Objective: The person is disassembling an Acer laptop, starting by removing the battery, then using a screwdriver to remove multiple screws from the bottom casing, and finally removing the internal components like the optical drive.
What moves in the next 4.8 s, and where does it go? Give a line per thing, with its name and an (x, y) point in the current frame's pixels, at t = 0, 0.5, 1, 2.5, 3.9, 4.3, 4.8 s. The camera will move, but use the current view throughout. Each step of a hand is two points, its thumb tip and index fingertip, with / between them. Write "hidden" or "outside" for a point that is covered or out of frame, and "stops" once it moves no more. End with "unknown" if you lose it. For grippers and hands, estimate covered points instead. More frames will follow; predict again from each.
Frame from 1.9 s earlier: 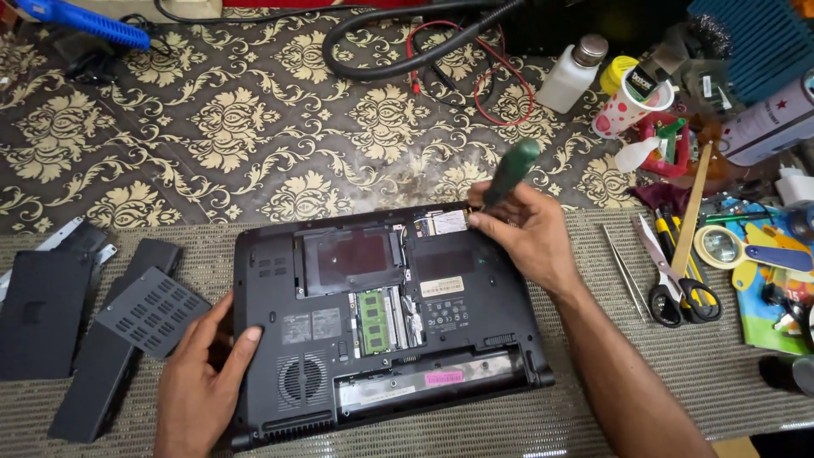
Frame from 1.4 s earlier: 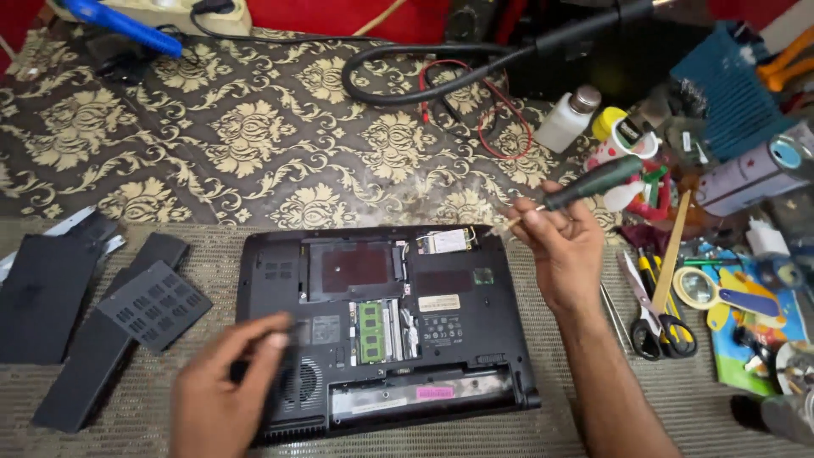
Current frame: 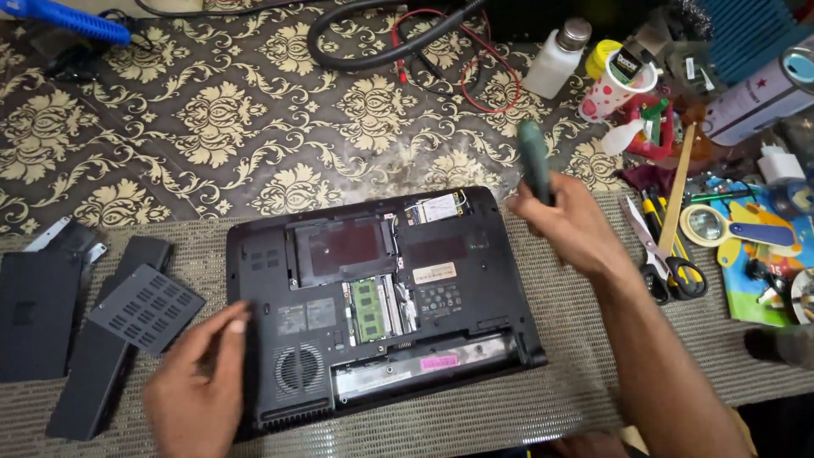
green-handled screwdriver: (537, 176) (477, 180) (466, 182) (567, 243) (540, 247) (543, 245) (535, 234)
small white wireless card: (436, 207) (436, 207) (438, 207) (543, 231) (550, 224) stops
left hand: (243, 330)/(244, 307) (240, 347)/(228, 312) (240, 347)/(229, 312) (239, 344)/(228, 314) (247, 341)/(226, 313) (244, 342)/(226, 314) (241, 347)/(224, 316)
right hand: (507, 210)/(513, 215) (463, 206)/(460, 200) (460, 217)/(465, 211) (557, 253)/(544, 220) (524, 280)/(527, 269) (519, 262)/(511, 256) (519, 260)/(512, 253)

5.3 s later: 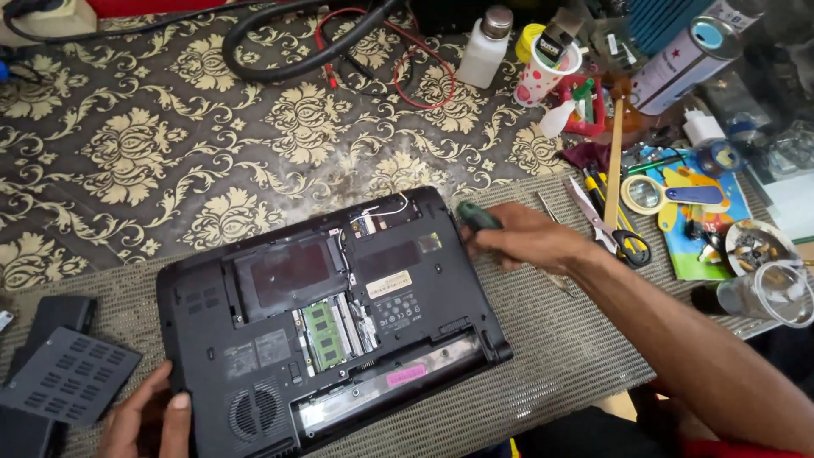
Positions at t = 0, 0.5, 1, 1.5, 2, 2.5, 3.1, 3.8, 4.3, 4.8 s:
green-handled screwdriver: (485, 223) (487, 225) (486, 243) (488, 238) (471, 236) (468, 238) (496, 252) (491, 255) (509, 293) (509, 293)
metal tweezers: (547, 207) (547, 207) (547, 207) (547, 207) (547, 207) (547, 207) (547, 207) (547, 207) (549, 221) (500, 192)
left hand: (184, 389)/(163, 363) (183, 393)/(162, 368) (180, 389)/(161, 365) (179, 392)/(160, 367) (185, 392)/(166, 366) (188, 390)/(168, 363) (178, 404)/(161, 373) (178, 411)/(165, 378) (180, 402)/(169, 372) (202, 409)/(171, 371)
right hand: (469, 245)/(473, 250) (472, 259)/(461, 238) (476, 278)/(481, 267) (471, 260)/(476, 263) (471, 262)/(476, 260) (473, 259)/(461, 226) (476, 276)/(461, 255) (495, 275)/(491, 244) (565, 250)/(564, 227) (509, 224)/(502, 216)

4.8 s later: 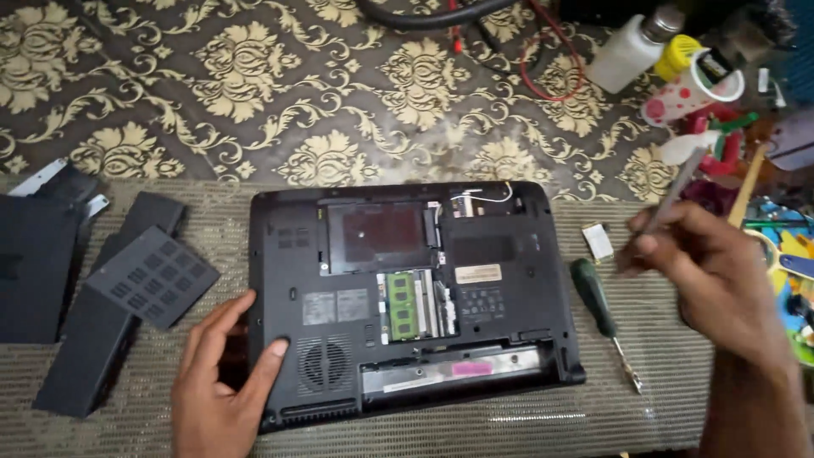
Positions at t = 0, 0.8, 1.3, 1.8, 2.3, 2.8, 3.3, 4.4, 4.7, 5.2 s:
metal tweezers: (661, 210) (456, 217) (456, 225) (444, 239) (401, 267) (675, 185) (624, 267) (641, 254) (667, 250) outside
silver optical drive: hidden hidden hidden hidden (560, 244) (565, 266) (565, 266) (584, 268) (594, 268) (670, 249)
left hand: (276, 340)/(250, 294) (280, 346)/(252, 295) (282, 348)/(253, 294) (314, 369)/(291, 304) (348, 341)/(362, 293) (343, 336)/(359, 293) (340, 332)/(349, 289) (345, 330)/(356, 288) (345, 328)/(352, 284) (350, 331)/(354, 282)
right hand: (639, 244)/(630, 234) (455, 252)/(453, 227) (463, 272)/(460, 236) (440, 284)/(446, 260) (422, 272)/(433, 310) (638, 223)/(617, 219) (602, 295)/(604, 248) (603, 267)/(599, 223) (628, 264)/(623, 222) (733, 271)/(750, 205)

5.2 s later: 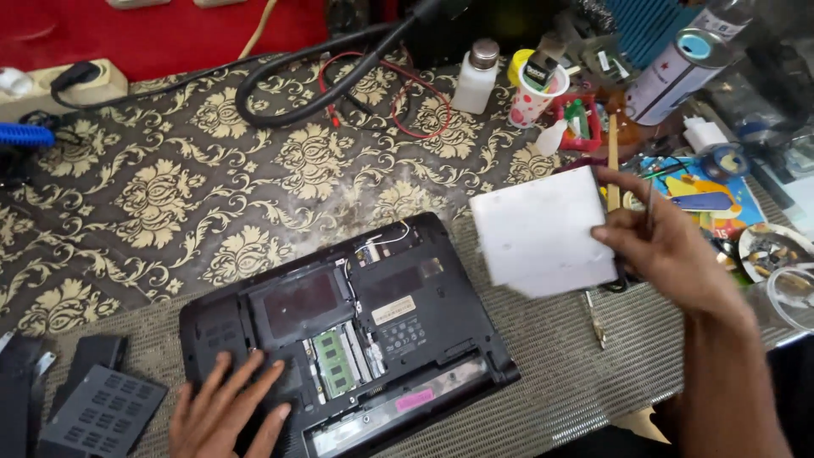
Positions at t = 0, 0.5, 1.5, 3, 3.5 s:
metal tweezers: (650, 210) (464, 338) hidden hidden hidden
silver optical drive: (544, 234) (346, 379) (339, 400) (359, 420) (353, 430)
left hand: (290, 401)/(288, 353) (291, 371)/(285, 340) (282, 374)/(286, 346) (311, 394)/(313, 342) (313, 398)/(304, 348)
right hand: (596, 237)/(591, 177) (409, 370)/(397, 302) (402, 356)/(390, 314) (374, 387)/(365, 369) (364, 397)/(345, 351)

